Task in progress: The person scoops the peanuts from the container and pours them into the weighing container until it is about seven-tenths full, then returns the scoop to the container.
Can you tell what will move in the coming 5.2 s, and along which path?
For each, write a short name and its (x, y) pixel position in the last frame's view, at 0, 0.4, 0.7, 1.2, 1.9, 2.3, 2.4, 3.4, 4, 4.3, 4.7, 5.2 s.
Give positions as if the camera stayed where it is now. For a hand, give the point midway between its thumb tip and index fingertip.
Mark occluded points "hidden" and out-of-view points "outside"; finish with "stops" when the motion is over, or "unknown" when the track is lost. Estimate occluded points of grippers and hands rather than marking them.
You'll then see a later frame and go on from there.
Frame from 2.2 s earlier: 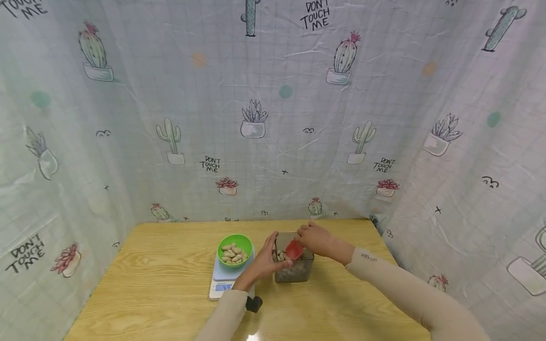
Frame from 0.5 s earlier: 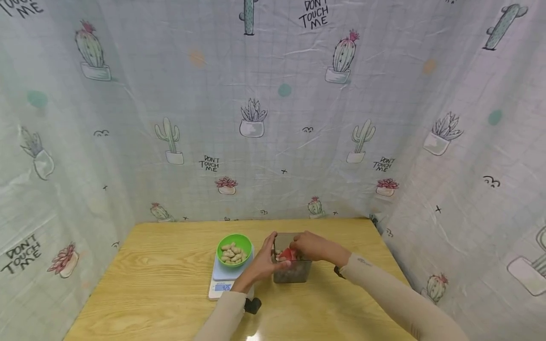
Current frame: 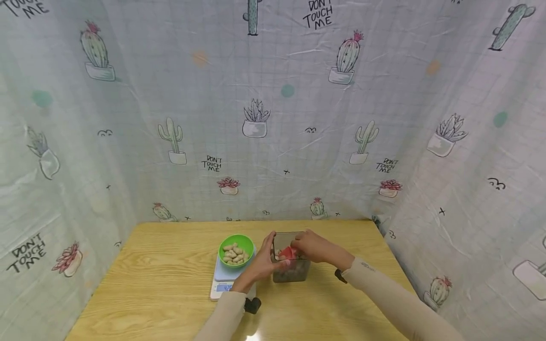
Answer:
pink plastic scoop: (288, 253) (288, 252) (288, 251) (289, 249) (296, 244) (298, 238) (298, 233) (265, 230) (250, 241) (249, 243) (249, 241) (251, 238)
left hand: (281, 246) (280, 245) (281, 245) (281, 245) (279, 244) (271, 238) (265, 235) (229, 242) (228, 251) stops
right hand: (294, 254) (294, 253) (296, 250) (298, 249) (307, 245) (309, 239) (308, 235) (274, 231) (260, 239) (256, 240) (256, 237) (258, 233)

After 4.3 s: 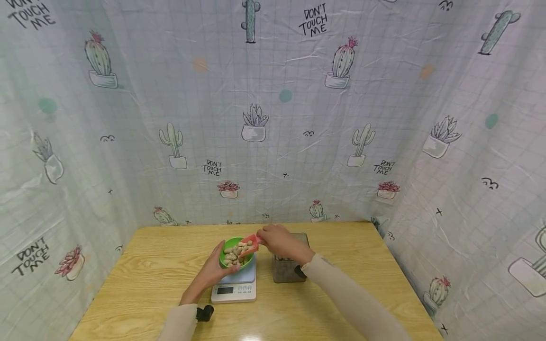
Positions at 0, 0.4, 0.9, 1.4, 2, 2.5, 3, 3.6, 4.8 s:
pink plastic scoop: (249, 244) (249, 243) (251, 239) (255, 232) (277, 227) (297, 228) (296, 242) (292, 247) (286, 256)
left hand: (229, 253) (230, 254) (229, 253) (229, 245) (249, 238) (274, 243) (280, 246) stops
right hand: (256, 242) (256, 238) (258, 235) (264, 230) (288, 230) (309, 230) (306, 240) (298, 241) (291, 255)

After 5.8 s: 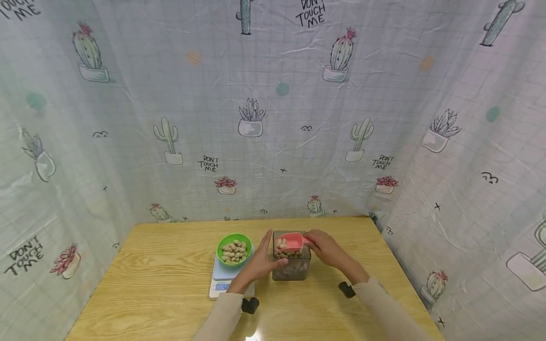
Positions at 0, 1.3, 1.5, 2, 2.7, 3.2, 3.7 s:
pink plastic scoop: (292, 242) (271, 227) (263, 229) (251, 237) (251, 234) (271, 228) hidden
left hand: (277, 244) (233, 238) (229, 241) (226, 249) (226, 250) (225, 241) unknown
right hand: (300, 241) (281, 228) (273, 230) (259, 235) (259, 231) (280, 228) unknown

